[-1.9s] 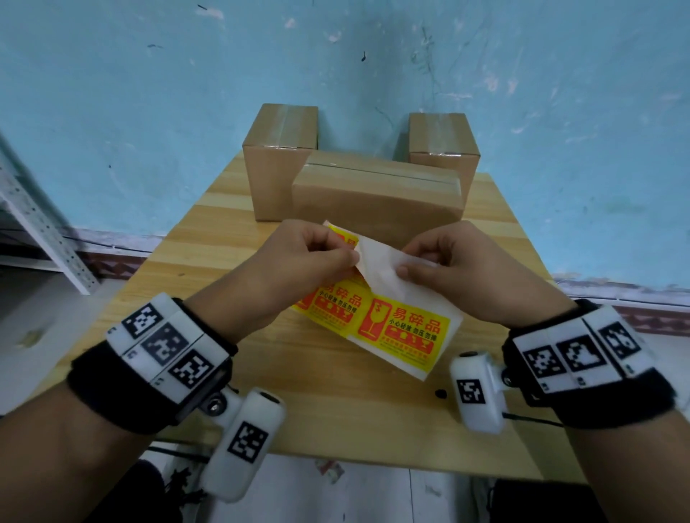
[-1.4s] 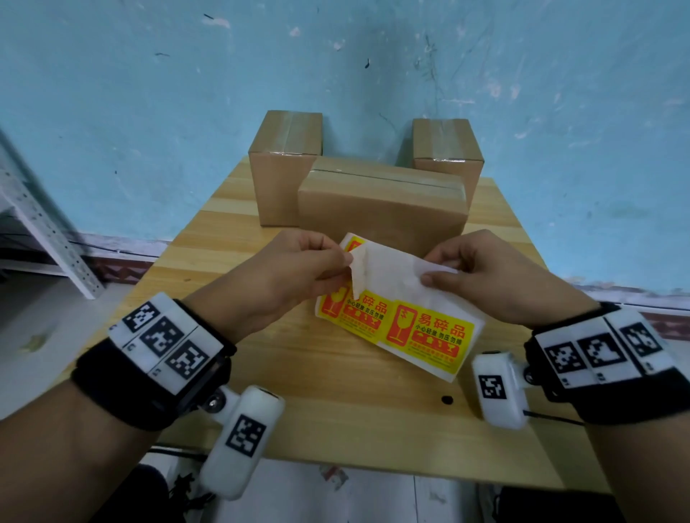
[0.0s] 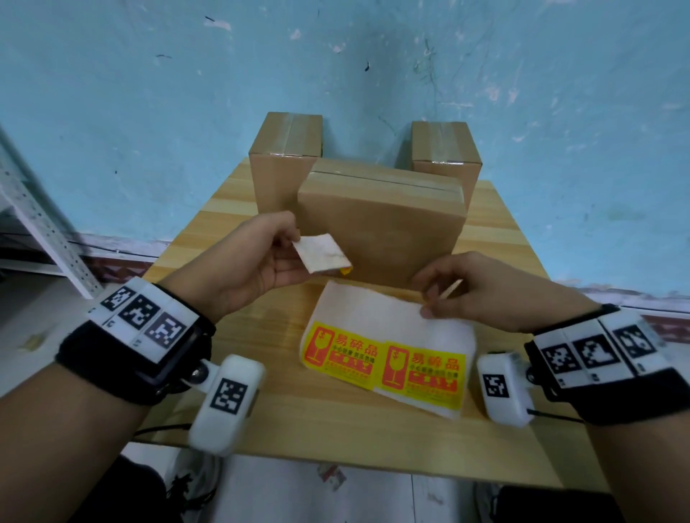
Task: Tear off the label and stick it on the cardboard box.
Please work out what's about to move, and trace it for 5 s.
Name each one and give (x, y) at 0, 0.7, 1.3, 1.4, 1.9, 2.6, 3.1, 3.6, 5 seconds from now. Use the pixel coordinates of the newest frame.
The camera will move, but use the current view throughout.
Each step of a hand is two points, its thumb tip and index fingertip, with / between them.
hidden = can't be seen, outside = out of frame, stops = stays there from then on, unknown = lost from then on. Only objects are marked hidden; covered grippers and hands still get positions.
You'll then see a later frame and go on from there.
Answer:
taped brown cardboard box: (382, 218) (382, 218) (382, 218) (382, 218) (382, 218) (382, 218) (382, 229) (378, 232) (377, 234)
white label backing sheet: (388, 345) (368, 352) stops
yellow fragile label: (322, 254) (352, 291) (372, 263) (374, 260) (381, 246) (384, 235) (383, 223) (380, 237) (380, 248)
yellow fragile label: (342, 354) (328, 368) stops
left hand: (300, 238)/(307, 237) (381, 284)/(360, 266) (354, 264)/(353, 254) (354, 260)/(354, 249) (349, 252)/(353, 250) (357, 232)/(351, 230) (350, 210)/(352, 216) (352, 224)/(349, 230) (354, 233)/(348, 240)
right hand: (419, 314)/(411, 291) (366, 275)/(364, 281) (393, 274)/(399, 254) (395, 268)/(399, 267) (407, 245)/(411, 247) (407, 241)/(410, 239) (411, 224)/(412, 226) (407, 223)/(406, 239) (403, 231)/(407, 246)

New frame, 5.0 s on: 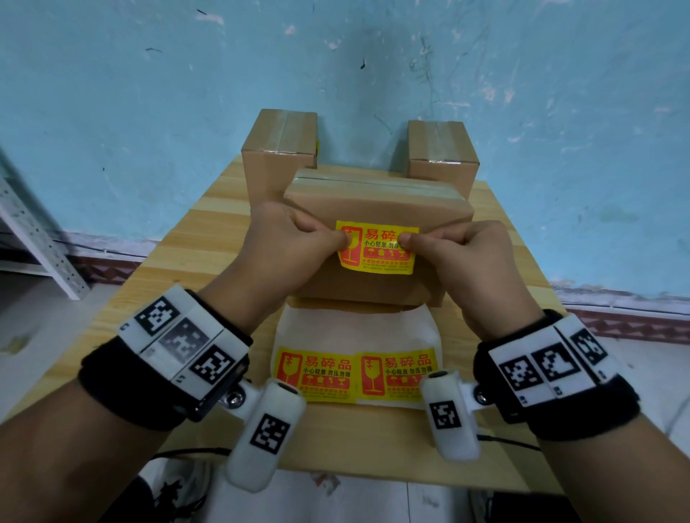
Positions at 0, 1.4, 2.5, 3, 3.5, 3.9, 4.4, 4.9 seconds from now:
yellow fragile label: (377, 248) (373, 233) (375, 228) (386, 233) (382, 225) (379, 226) (373, 226) (377, 231)
left hand: (350, 232)/(345, 240) (345, 209)/(303, 247) (346, 247)/(299, 254) (376, 241)/(317, 262) (347, 233)/(293, 253) (337, 209)/(305, 239) (336, 195)/(308, 221) (342, 202)/(299, 240)
right hand: (400, 231)/(405, 246) (421, 214)/(435, 264) (404, 243)/(442, 268) (387, 240)/(440, 269) (411, 239)/(452, 268) (421, 236)/(454, 266) (413, 237)/(447, 266) (414, 219)/(469, 270)

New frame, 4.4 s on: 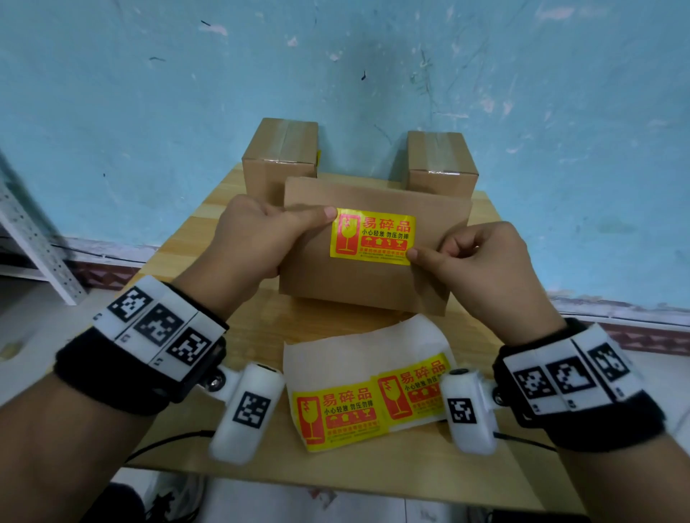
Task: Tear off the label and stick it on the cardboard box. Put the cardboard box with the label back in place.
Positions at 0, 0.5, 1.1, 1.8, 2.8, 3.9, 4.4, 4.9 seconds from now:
taped brown cardboard box: (373, 245) (377, 246) (378, 246) (376, 242) (366, 255) (357, 216) (357, 205) (358, 202)
white label backing sheet: (369, 383) (369, 383) (369, 383) (369, 383) (369, 383) (383, 412) (382, 372) (370, 368)
yellow fragile label: (373, 236) (376, 242) (378, 244) (376, 236) (380, 268) hidden hidden hidden
yellow fragile label: (337, 414) (337, 414) (337, 414) (337, 414) (337, 414) (367, 454) (357, 401) (336, 395)
left hand: (336, 205)/(308, 231) (342, 212)/(298, 250) (347, 266)/(306, 251) (332, 258)/(297, 264) (315, 306)/(318, 180) (353, 239)/(362, 193) (355, 229)/(347, 195) (356, 226)/(354, 197)
right hand: (413, 248)/(446, 278) (413, 230)/(468, 281) (413, 242)/(448, 279) (418, 253)/(450, 280) (428, 251)/(429, 217) (417, 319)/(405, 331) (419, 318)/(408, 318) (441, 318)/(439, 324)

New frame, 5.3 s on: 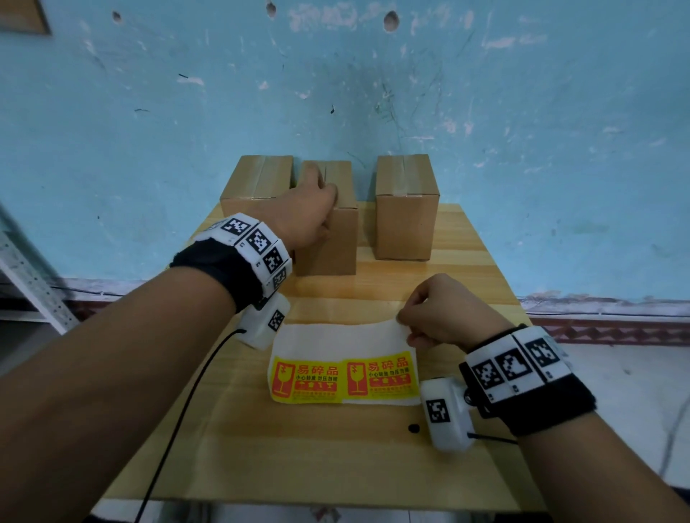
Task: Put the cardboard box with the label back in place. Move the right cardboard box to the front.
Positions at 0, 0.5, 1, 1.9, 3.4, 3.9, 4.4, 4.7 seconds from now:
taped brown cardboard box: (329, 221) (326, 213) (325, 210) (319, 190) stops
taped brown cardboard box: (405, 207) (405, 207) (405, 207) (437, 206) (352, 270) (334, 268) (318, 271) (304, 270)
white label backing sheet: (344, 362) (344, 364) (344, 364) (344, 364) (344, 364) (344, 364) (339, 349) (349, 340)
left hand: (324, 233)/(323, 208) (323, 236)/(316, 198) (349, 230)/(345, 189) (447, 209)/(429, 199) (292, 274)/(328, 233) (284, 261)/(309, 218) (272, 263)/(289, 213) (282, 294)/(295, 276)
right hand: (405, 317)/(408, 326) (399, 295)/(399, 301) (424, 293)/(420, 298) (455, 293)/(449, 301) (411, 293)/(423, 286) (397, 320)/(410, 339) (393, 334)/(394, 341) (388, 326)/(384, 320)

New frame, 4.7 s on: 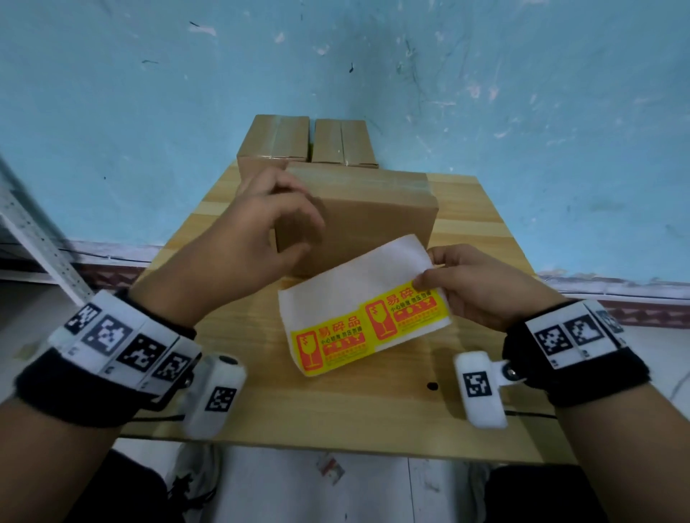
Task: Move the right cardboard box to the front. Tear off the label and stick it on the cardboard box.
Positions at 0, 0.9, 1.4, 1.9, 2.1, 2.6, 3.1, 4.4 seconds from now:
white label backing sheet: (363, 305) (406, 248) (413, 269) (409, 260) (411, 241) (398, 253) (394, 311) (341, 338)
yellow fragile label: (331, 343) (371, 262) (367, 264) (362, 267) (360, 253) (343, 267) (299, 243) (352, 283)
left hand: (307, 252)/(322, 232) (393, 295)/(381, 269) (379, 271)/(383, 270) (356, 261)/(368, 258) (340, 253)/(353, 259) (321, 250)/(335, 255) (277, 229)/(304, 232) (377, 294)/(350, 263)
right hand: (411, 288)/(405, 282) (401, 267)/(377, 236) (386, 302)/(379, 275) (387, 287)/(377, 256) (397, 272)/(387, 242) (405, 287)/(397, 263) (411, 332)/(403, 315) (370, 281)/(368, 288)

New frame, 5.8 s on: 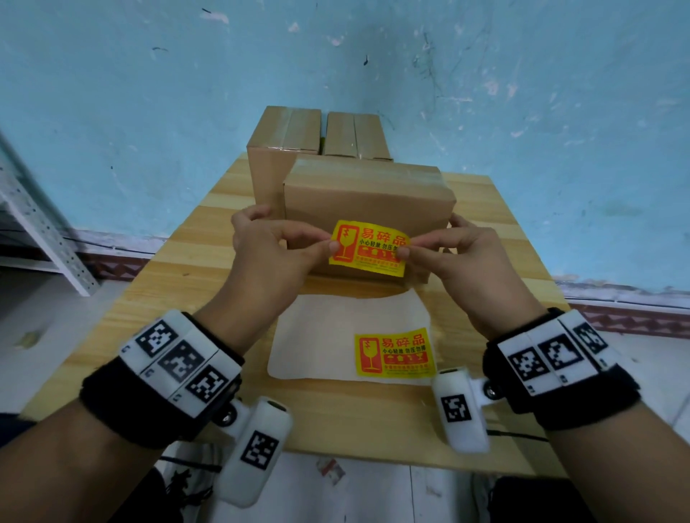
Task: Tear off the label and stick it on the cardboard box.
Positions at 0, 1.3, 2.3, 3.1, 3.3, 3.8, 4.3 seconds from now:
yellow fragile label: (370, 248) (373, 240) stops
left hand: (336, 243)/(332, 235) (345, 229)/(344, 237) (346, 219)/(342, 222) (351, 224)/(344, 231) (351, 224)/(342, 231) (351, 230)/(342, 236) (349, 228)/(343, 237)
right hand: (390, 246)/(396, 238) (403, 239)/(403, 241) (409, 226)/(405, 234) (409, 223)/(408, 235) (409, 222)/(409, 234) (412, 222)/(447, 269) (410, 222)/(450, 268)

